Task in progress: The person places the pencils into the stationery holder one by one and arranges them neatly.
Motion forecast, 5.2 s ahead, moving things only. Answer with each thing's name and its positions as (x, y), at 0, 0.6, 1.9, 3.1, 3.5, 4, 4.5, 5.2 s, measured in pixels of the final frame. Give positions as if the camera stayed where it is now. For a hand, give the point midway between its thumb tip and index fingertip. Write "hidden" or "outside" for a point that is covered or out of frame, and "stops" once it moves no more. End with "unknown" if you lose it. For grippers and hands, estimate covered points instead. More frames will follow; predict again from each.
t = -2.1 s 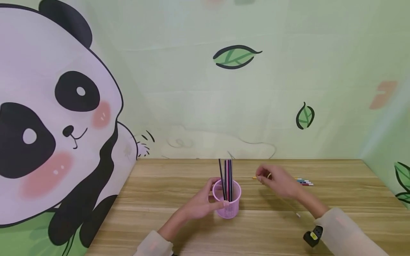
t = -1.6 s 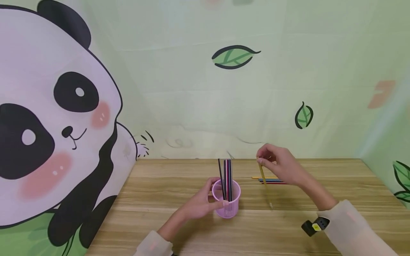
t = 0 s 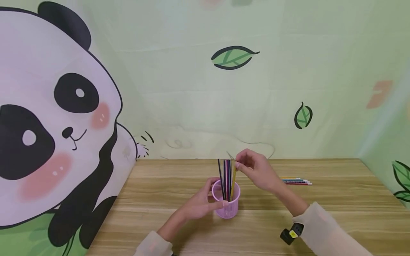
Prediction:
red pencil: (288, 183) (288, 183) (288, 183) (285, 185) (290, 188) (292, 193) (281, 186) (265, 176)
right hand: (230, 161) (225, 168) (259, 169) (258, 181) (259, 185) (259, 185) (259, 180) (252, 153)

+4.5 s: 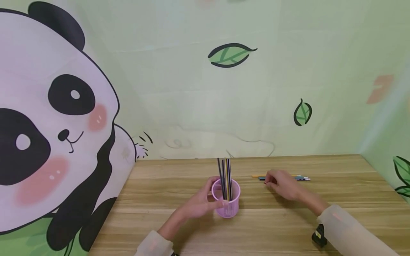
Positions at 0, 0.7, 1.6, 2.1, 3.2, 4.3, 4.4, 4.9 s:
red pencil: (281, 185) (264, 176) (237, 174) (233, 184) stops
dark blue pencil: (299, 179) (299, 179) (299, 179) (299, 179) (299, 179) (285, 182) stops
right hand: (259, 178) (251, 152) (235, 151) (229, 163) (239, 164) (255, 176) stops

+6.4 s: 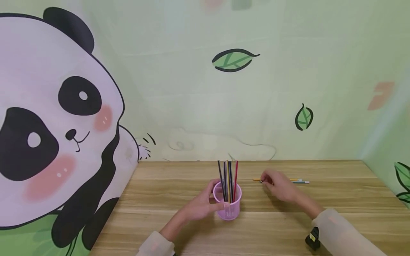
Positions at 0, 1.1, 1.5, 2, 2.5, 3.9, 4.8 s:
dark blue pencil: hidden (250, 168) (239, 173) (232, 184) (231, 184) (220, 182) (220, 182)
teal pencil: (295, 182) (295, 182) (295, 182) (295, 182) (295, 182) (295, 182) (284, 182)
right hand: (255, 178) (246, 149) (239, 150) (229, 163) (229, 165) (249, 167) (257, 177)

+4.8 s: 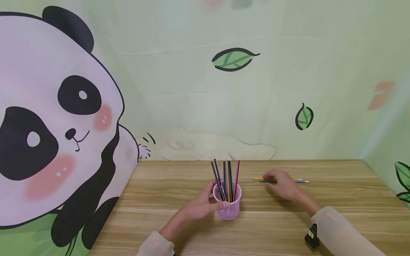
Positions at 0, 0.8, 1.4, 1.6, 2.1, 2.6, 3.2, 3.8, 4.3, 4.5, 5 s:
teal pencil: (284, 181) (289, 194) (290, 198) (290, 200) (274, 190) (249, 167) (235, 182) stops
right hand: (257, 177) (257, 185) (257, 186) (257, 185) (249, 164) (244, 147) (233, 160) (231, 165) (233, 163) (237, 159) (249, 164)

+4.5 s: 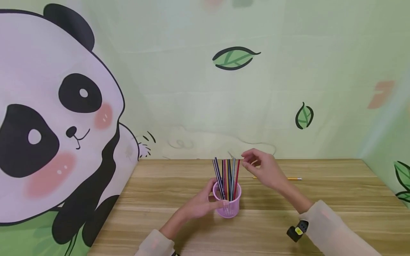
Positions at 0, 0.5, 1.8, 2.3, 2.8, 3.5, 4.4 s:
orange-yellow pencil: (290, 178) (290, 178) (283, 190) (279, 181) (272, 169) (244, 166) (230, 183)
right hand: (237, 158) (249, 163) (251, 183) (252, 173) (252, 148) (238, 144) (224, 164)

